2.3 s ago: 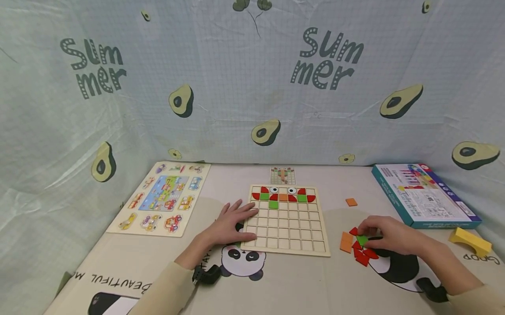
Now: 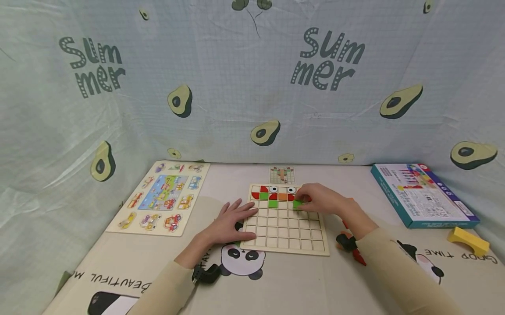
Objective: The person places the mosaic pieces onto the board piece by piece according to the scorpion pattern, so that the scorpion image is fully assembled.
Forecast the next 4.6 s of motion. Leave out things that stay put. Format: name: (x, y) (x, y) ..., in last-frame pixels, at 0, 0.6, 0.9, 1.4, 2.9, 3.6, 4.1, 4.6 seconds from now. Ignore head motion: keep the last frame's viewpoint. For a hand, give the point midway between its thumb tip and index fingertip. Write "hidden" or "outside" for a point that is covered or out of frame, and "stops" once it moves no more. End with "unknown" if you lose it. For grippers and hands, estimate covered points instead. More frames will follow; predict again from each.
right hand: (292, 207) (287, 207) (287, 207) (290, 205) (335, 231) (340, 236) (342, 235) (337, 232)

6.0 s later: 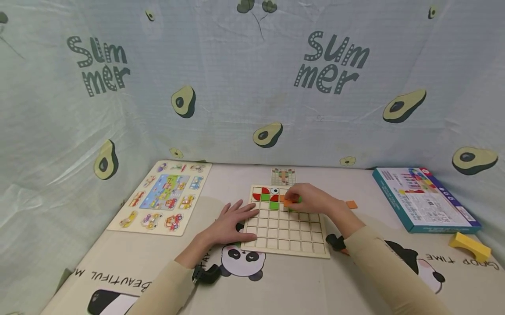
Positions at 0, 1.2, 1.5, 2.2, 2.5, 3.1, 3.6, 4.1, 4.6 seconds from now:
right hand: (282, 204) (279, 208) (284, 206) (309, 218) (316, 225) (326, 239) (331, 246) (335, 248) (340, 249)

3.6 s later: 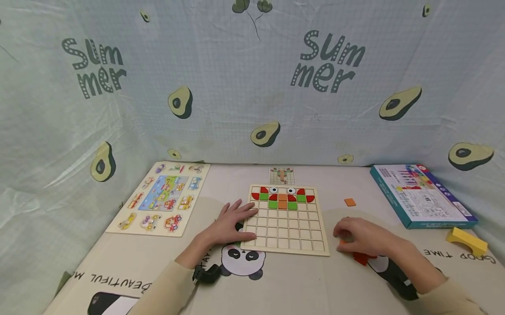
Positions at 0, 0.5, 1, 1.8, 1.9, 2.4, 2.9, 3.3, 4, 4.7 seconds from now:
orange square tile: (343, 244) (344, 244) (345, 243) (327, 229) (323, 226) (300, 216) (287, 210) (283, 212) stops
right hand: (330, 244) (334, 246) (338, 247) (322, 231) (318, 229) (296, 218) (282, 212) (278, 214) (277, 215) (290, 207)

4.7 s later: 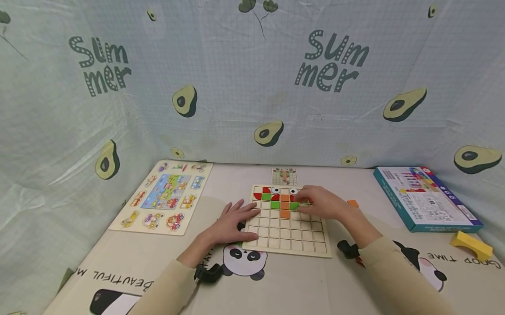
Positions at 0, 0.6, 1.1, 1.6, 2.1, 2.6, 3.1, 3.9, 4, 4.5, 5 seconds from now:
red quarter-circle tile: (349, 223) (349, 223) (349, 223) (349, 223) (350, 224) (343, 224) (340, 224) (340, 223) (339, 223) (340, 224) (328, 219)
right hand: (292, 207) (318, 208) (331, 214) (338, 222) (342, 225) (338, 225) (335, 224) (334, 225) (335, 225) (337, 226) (328, 222)

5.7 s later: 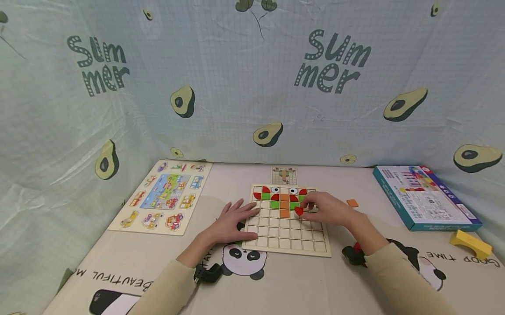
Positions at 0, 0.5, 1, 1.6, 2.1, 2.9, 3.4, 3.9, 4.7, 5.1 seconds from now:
red quarter-circle tile: (299, 211) (282, 212) (276, 212) stops
right hand: (298, 214) (281, 214) (274, 214) (273, 214) (275, 214) (298, 212) (317, 217) (331, 225) (355, 249) (358, 254)

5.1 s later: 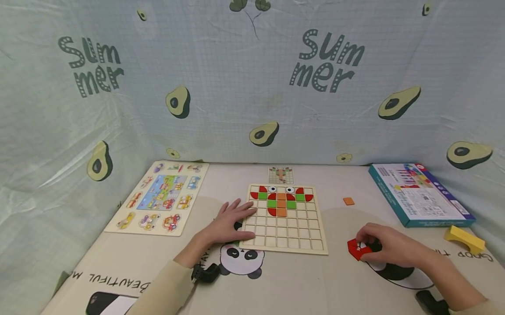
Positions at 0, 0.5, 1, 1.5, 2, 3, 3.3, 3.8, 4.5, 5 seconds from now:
red quarter-circle tile: (357, 254) (352, 248) (339, 234) (337, 234) (337, 235) (337, 235) (336, 229) (314, 222) (293, 212) (290, 212)
red triangle tile: (353, 243) (345, 238) (334, 225) stops
red triangle tile: (351, 248) (342, 242) (333, 237) stops
right hand: (354, 251) (347, 248) (333, 237) (332, 237) (331, 238) (330, 239) (329, 233) (309, 224) (288, 216) (286, 215)

